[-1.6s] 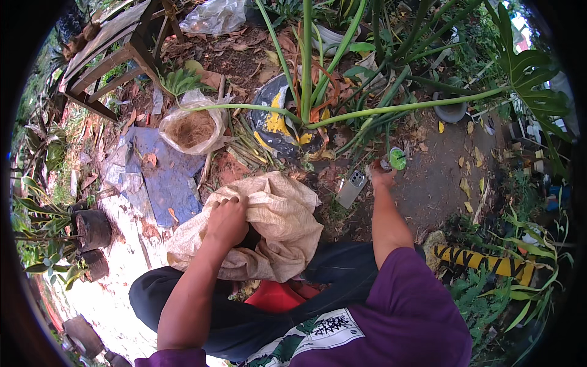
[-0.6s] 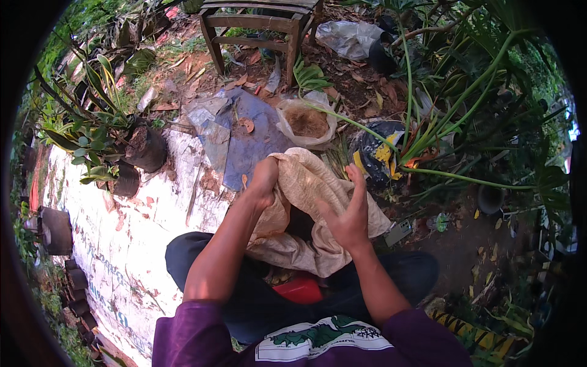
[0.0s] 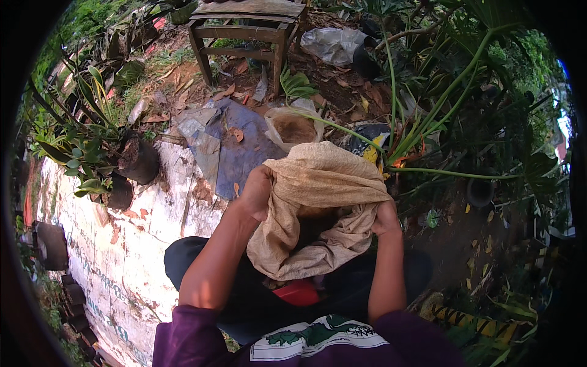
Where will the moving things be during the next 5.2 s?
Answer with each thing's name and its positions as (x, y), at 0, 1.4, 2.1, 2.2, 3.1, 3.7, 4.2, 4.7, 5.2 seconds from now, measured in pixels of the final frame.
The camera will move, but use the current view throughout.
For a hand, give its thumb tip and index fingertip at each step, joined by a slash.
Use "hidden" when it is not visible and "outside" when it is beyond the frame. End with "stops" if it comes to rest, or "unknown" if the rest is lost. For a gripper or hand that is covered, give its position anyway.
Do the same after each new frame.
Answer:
beige woven sack: (316, 211) (311, 220) (305, 207) (303, 208) (292, 211) (298, 204) (299, 206) stops
left hand: (281, 168)/(305, 163) (282, 206)/(283, 204) (283, 211)/(290, 191) (271, 219)/(273, 199) (264, 227)/(272, 205) (264, 219)/(275, 194) (271, 224)/(275, 197) (272, 223)/(276, 200) (276, 220)/(279, 202)
right hand: (372, 189)/(361, 181) (308, 218)/(300, 189) (308, 207)/(313, 194) (304, 237)/(308, 217) (289, 210)/(289, 204) (311, 190)/(310, 182) (315, 193)/(316, 185) (315, 207)/(315, 201) (320, 200)/(317, 194)

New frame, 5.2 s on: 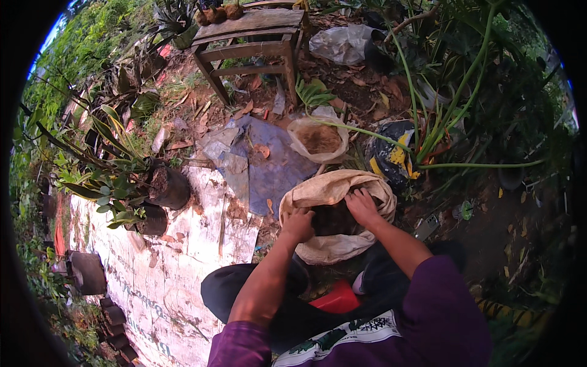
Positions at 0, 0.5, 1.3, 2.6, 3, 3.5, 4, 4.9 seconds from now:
beige woven sack: (336, 217) (339, 216) (339, 215) (329, 226) (327, 226) (335, 219) (340, 224) (335, 226)
small greenish knife: hidden hidden hidden hidden hidden (335, 209) (379, 141) (349, 182)
left hand: (311, 231)/(313, 213) (331, 228)/(330, 212) (330, 217)/(324, 218) (316, 223)/(317, 218) (315, 225)/(315, 218) (321, 204)/(319, 200) (328, 185)/(324, 187) (333, 199)/(332, 194)
right hand: (353, 206)/(350, 201) (353, 205)/(354, 203) (351, 210)/(358, 191) (345, 198)/(347, 193) (340, 196)/(348, 187) (345, 218)/(347, 218) (392, 158)/(388, 150) (349, 199)/(348, 195)

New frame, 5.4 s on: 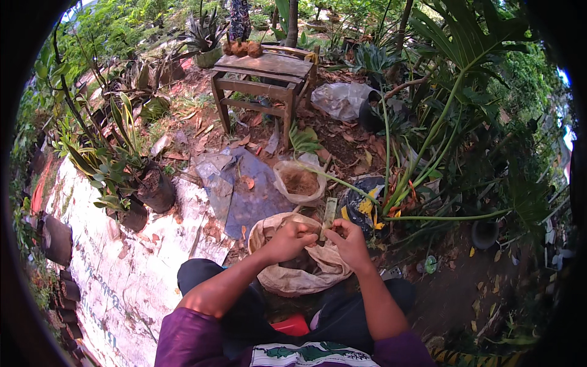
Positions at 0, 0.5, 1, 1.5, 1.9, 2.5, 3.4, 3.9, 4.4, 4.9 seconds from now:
small greenish knife: (328, 218) (324, 225) (309, 227) (305, 223) (305, 229) (304, 233) (310, 239) (309, 236) (308, 227) (312, 227)
left hand: (316, 235)/(318, 234) (314, 245)/(317, 239) (316, 246)/(308, 246) (312, 239)/(312, 234) (313, 238)/(314, 232) (310, 241)/(311, 235) (312, 247)/(311, 240) (311, 242)/(309, 239) (309, 236)/(303, 233) (312, 237)/(306, 233)
right hand: (325, 231)/(329, 231) (322, 240)/(323, 235) (317, 238)/(318, 234) (306, 247)/(303, 236) (311, 244)/(314, 230) (305, 244)/(311, 231) (315, 248)/(321, 231) (310, 246)/(313, 231) (316, 242)/(316, 230) (314, 240)/(315, 230)

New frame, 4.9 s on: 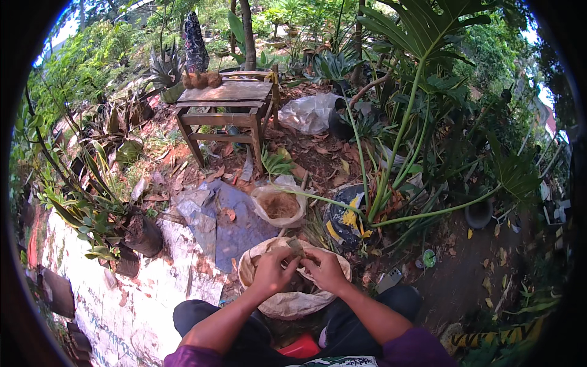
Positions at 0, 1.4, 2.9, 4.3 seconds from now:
small greenish knife: (297, 250) (291, 254) (290, 251) (280, 227)
left hand: (298, 260)/(292, 258) (297, 254)/(293, 255) (297, 249)/(296, 257) (284, 235)/(282, 252)
right hand: (302, 262)/(301, 253) (297, 271)/(300, 254) (306, 265)/(308, 254) (311, 287)/(310, 282)

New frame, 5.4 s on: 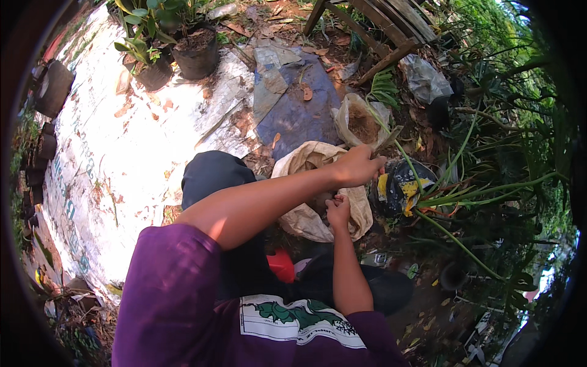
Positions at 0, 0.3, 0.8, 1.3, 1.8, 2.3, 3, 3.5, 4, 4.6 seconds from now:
small greenish knife: (386, 142) (378, 167) (361, 185) (357, 185) (367, 173) (356, 199) (357, 204) (360, 188) (357, 185) (369, 190)
left hand: (387, 161)/(378, 171) (375, 177)/(365, 172) (359, 192)/(354, 183) (355, 191)/(350, 192) (380, 183)/(372, 182) (349, 202)/(364, 185) (348, 201)/(373, 186) (365, 199)/(357, 182) (359, 195)/(356, 187) (369, 209)/(370, 199)
right hand: (327, 201)/(334, 196) (374, 191)/(377, 179) (373, 199)/(375, 184) (360, 204)/(368, 187) (374, 187)/(367, 185) (368, 185)/(354, 191) (380, 187)/(366, 189) (379, 184)/(365, 174) (376, 195)/(375, 180) (385, 193)/(372, 188)

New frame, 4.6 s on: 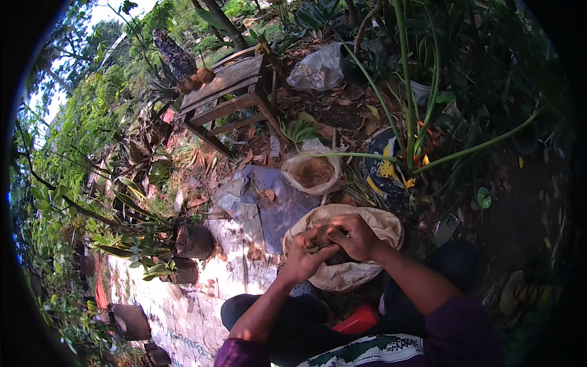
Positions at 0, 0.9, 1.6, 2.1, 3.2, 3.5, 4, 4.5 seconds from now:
small greenish knife: (321, 239) (322, 247) (307, 228) (307, 224) (212, 219) (234, 203) (291, 202) (296, 205)
left hand: (338, 248)/(336, 239) (327, 240)/(321, 235) (319, 230)/(314, 238) (309, 229)/(315, 235) (225, 213)/(231, 215) (254, 205)/(261, 209) (304, 211)/(312, 218) (305, 215)/(305, 210)
right hand: (326, 232)/(325, 232) (326, 225)/(326, 233) (344, 206)/(344, 213) (318, 211)/(320, 217) (337, 179)/(335, 190) (312, 202)/(306, 189) (306, 203)/(313, 212) (310, 213)/(306, 206)

